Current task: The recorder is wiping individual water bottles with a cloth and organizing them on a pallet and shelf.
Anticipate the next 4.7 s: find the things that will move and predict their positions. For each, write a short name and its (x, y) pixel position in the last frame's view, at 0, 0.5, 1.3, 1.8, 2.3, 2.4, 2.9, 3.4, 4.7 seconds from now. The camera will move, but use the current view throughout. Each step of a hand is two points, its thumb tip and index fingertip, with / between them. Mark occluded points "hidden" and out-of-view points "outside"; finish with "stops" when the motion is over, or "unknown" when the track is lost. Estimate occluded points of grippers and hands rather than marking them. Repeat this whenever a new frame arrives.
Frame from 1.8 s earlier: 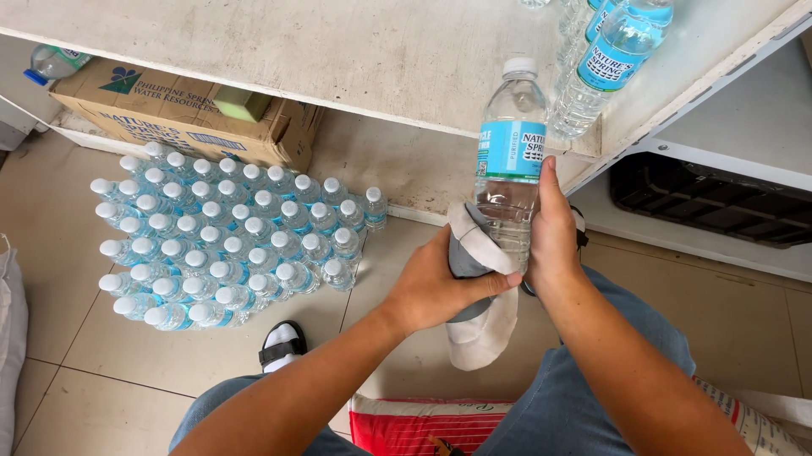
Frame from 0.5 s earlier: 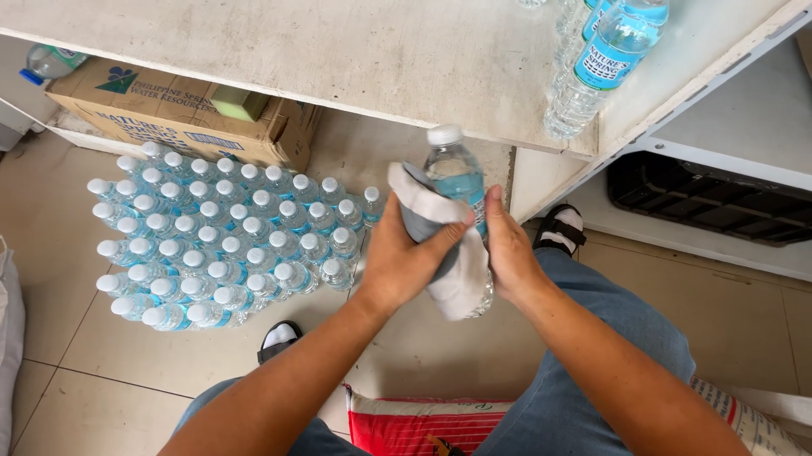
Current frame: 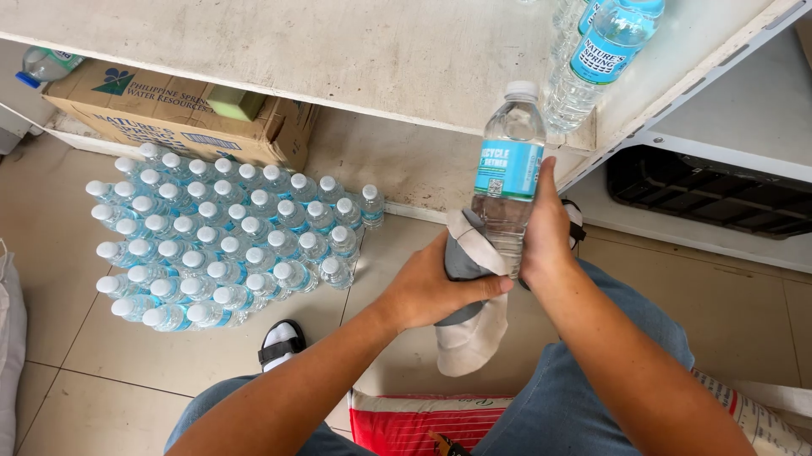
clear water bottle with blue label: (507, 181) (466, 193) (455, 216) (504, 166) (459, 194) (444, 186) (433, 228) (431, 187) (522, 35)
grey and white cloth: (472, 291) (447, 256) (408, 209) (473, 263) (455, 266) (442, 249) (377, 191) (409, 210) (451, 342)
left hand: (518, 289)/(481, 254) (485, 240)/(451, 216) (427, 168)/(415, 170) (500, 266)/(464, 225) (496, 235)/(460, 229) (476, 212)/(446, 218) (396, 158)/(388, 151) (449, 207)/(399, 166) (455, 345)/(461, 341)
right hand: (561, 161)/(512, 174) (511, 171)/(454, 180) (479, 188)/(432, 198) (553, 152)/(503, 165) (502, 181)/(465, 176) (485, 188)/(444, 179) (461, 232)/(416, 257) (469, 198)/(434, 197) (498, 72)/(540, 29)

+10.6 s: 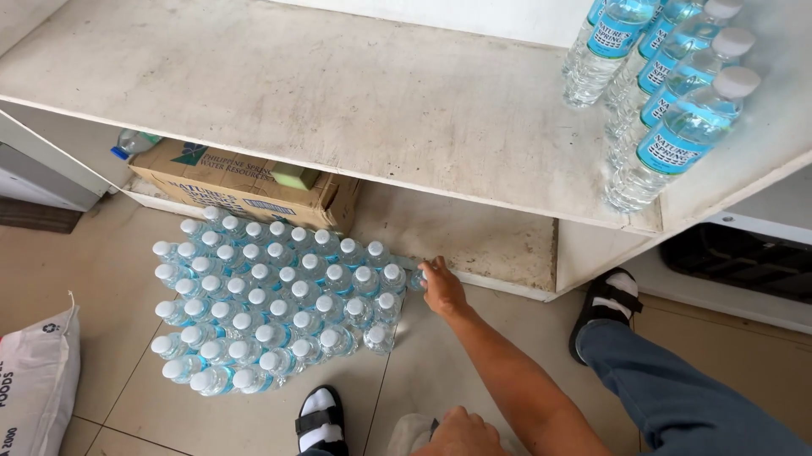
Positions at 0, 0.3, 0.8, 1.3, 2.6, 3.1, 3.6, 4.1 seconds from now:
grey and white cloth: (419, 437) (417, 419) (514, 441) (523, 421) (496, 310) (459, 286) (541, 354) (498, 330)
clear water bottle with blue label: (417, 277) (446, 301) (499, 294) (657, 243) (515, 315) (506, 318) (594, 237) (516, 291)
left hand: outside (481, 451)/(480, 444) (483, 446)/(491, 431) (497, 433)/(498, 402) (544, 313)/(483, 260) (477, 262)/(457, 246) (575, 363)/(542, 304) (549, 327)/(490, 271)
right hand: (429, 285)/(422, 267) (451, 285)/(442, 272) (496, 290)/(477, 277) (721, 216)/(635, 214) (555, 312)/(507, 281) (517, 320)/(491, 302) (639, 233)/(580, 236) (558, 299)/(523, 247)

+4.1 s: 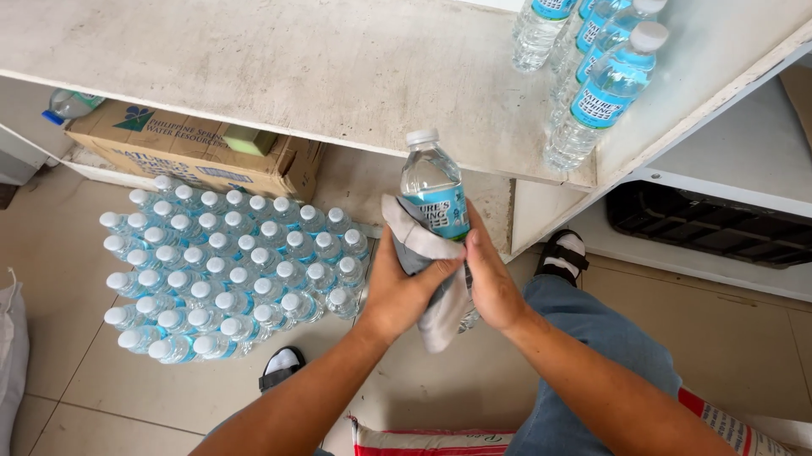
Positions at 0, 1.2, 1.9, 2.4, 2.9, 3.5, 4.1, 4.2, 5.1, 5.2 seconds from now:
grey and white cloth: (429, 269) (472, 297) (439, 279) (394, 239) (406, 246) (458, 300) (391, 242) (382, 238) (408, 257) (422, 272)
clear water bottle with blue label: (441, 228) (523, 182) (459, 233) (434, 262) (444, 232) (507, 190) (423, 260) (419, 262) (431, 211) (450, 200)
left hand: (470, 260)/(425, 218) (503, 298)/(473, 256) (481, 266)/(443, 240) (420, 208)/(401, 206) (436, 233)/(416, 214) (496, 288)/(471, 267) (425, 212)/(401, 207) (400, 202)/(388, 201) (439, 243)/(412, 223) (459, 266)/(429, 239)
right hand: (473, 229)/(451, 191) (561, 174)/(517, 176) (484, 231)/(444, 203) (441, 262)/(421, 229) (460, 232)/(436, 233) (537, 194)/(499, 186) (439, 255)/(422, 214) (432, 263)/(418, 223) (443, 219)/(429, 217) (464, 205)/(444, 205)

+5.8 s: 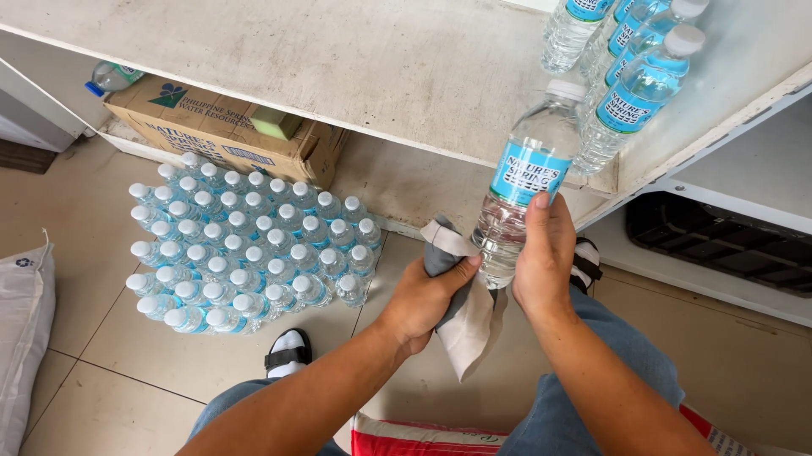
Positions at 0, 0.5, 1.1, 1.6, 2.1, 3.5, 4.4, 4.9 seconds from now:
grey and white cloth: (457, 291) (462, 286) (426, 254) (395, 229) (483, 298) (446, 266) (305, 245) (375, 304)
clear water bottle with blue label: (528, 185) (525, 189) (442, 241) (437, 260) (557, 190) (463, 232) (362, 279) (391, 233)
left hand: (489, 257)/(476, 267) (481, 240)/(474, 258) (466, 229)/(435, 216) (418, 196)/(403, 195) (517, 294)/(489, 261) (489, 255)/(452, 226) (327, 221)/(304, 206) (387, 294)/(365, 254)
right hand: (537, 198)/(517, 190) (527, 206)/(518, 196) (460, 247)/(448, 212) (436, 260)/(421, 260) (585, 182)/(537, 184) (498, 234)/(468, 210) (362, 269)/(340, 261) (403, 235)/(379, 242)

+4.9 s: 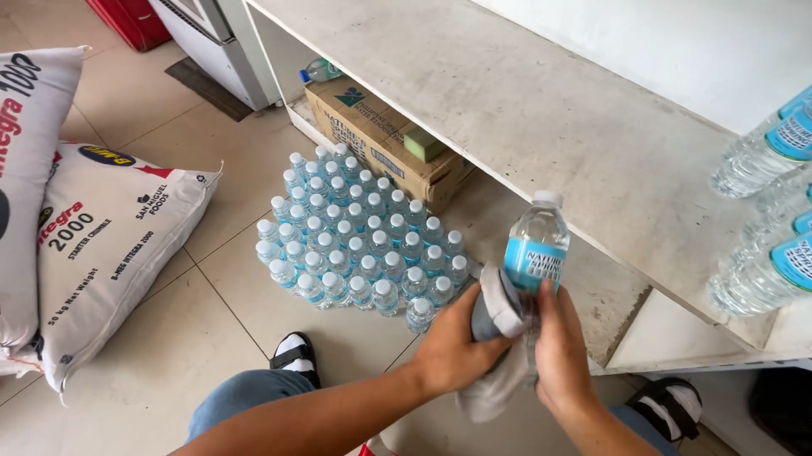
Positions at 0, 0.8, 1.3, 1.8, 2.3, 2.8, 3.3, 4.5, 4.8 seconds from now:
grey and white cloth: (495, 339) (450, 267) (445, 262) (443, 266) (439, 258) (439, 262) (438, 260) (534, 355) (533, 357)
clear water bottle with blue label: (534, 281) (476, 327) (473, 328) (475, 333) (475, 335) (473, 336) (474, 336) (585, 286) (588, 287)
left hand: (513, 336)/(502, 289) (462, 250)/(457, 234) (462, 249)/(456, 229) (454, 252)/(451, 229) (449, 246)/(447, 228) (454, 249)/(452, 229) (453, 246)/(452, 231) (556, 396)/(532, 328) (528, 385)/(533, 322)
right hand: (548, 289)/(517, 284) (488, 323)/(465, 301) (482, 330)/(463, 321) (478, 334)/(462, 326) (482, 330)/(459, 328) (477, 336)/(459, 330) (477, 336)/(463, 323) (616, 291)/(571, 283) (625, 291)/(578, 279)

